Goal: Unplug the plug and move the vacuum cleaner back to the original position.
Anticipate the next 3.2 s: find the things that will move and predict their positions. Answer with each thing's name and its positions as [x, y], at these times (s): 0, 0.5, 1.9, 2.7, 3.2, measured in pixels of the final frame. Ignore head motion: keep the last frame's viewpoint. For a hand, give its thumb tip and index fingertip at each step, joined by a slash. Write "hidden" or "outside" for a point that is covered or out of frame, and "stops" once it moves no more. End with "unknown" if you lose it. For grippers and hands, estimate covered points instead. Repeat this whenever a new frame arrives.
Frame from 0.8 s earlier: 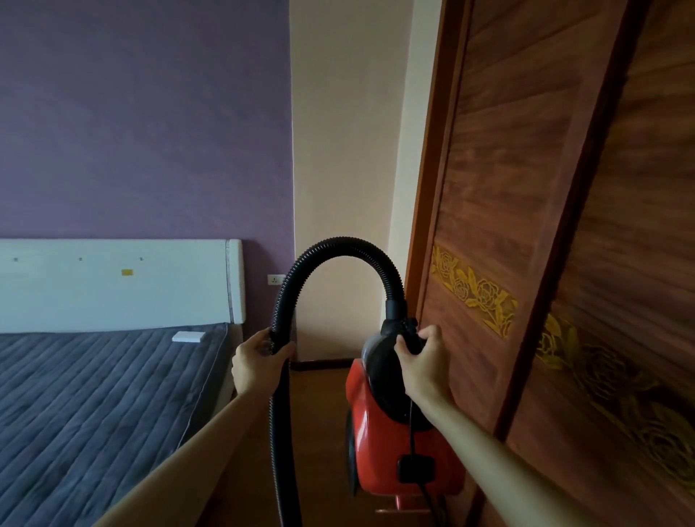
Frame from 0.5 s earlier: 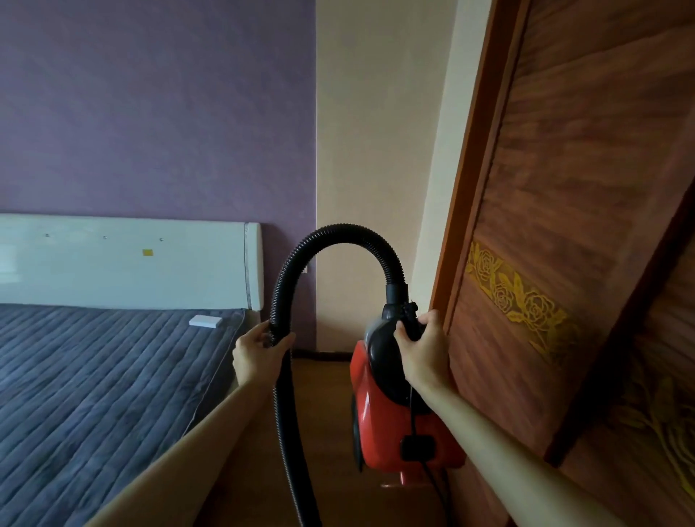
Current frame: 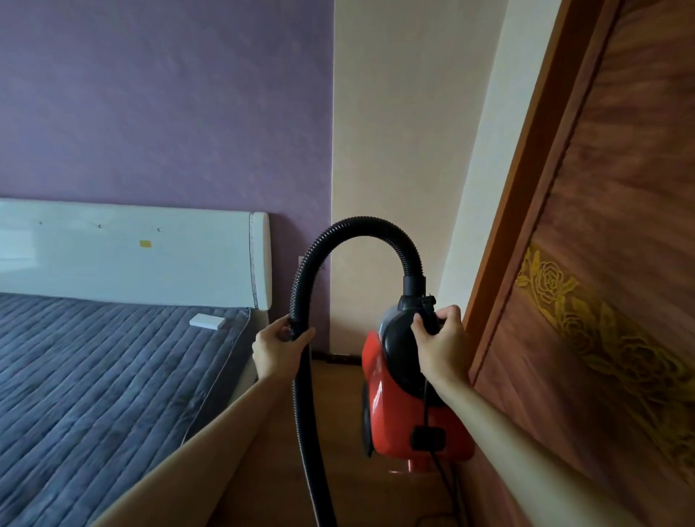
red and black vacuum cleaner with hose: [413, 386] [402, 310] [406, 347] [399, 373] [393, 382]
left hand: [314, 331]/[301, 320] [333, 275]/[325, 265] [363, 327]/[358, 323] [363, 357]/[358, 355] [361, 366]/[356, 361]
right hand: [418, 315]/[434, 319] [409, 264]/[419, 266] [409, 333]/[414, 333] [402, 355]/[405, 357] [398, 363]/[401, 365]

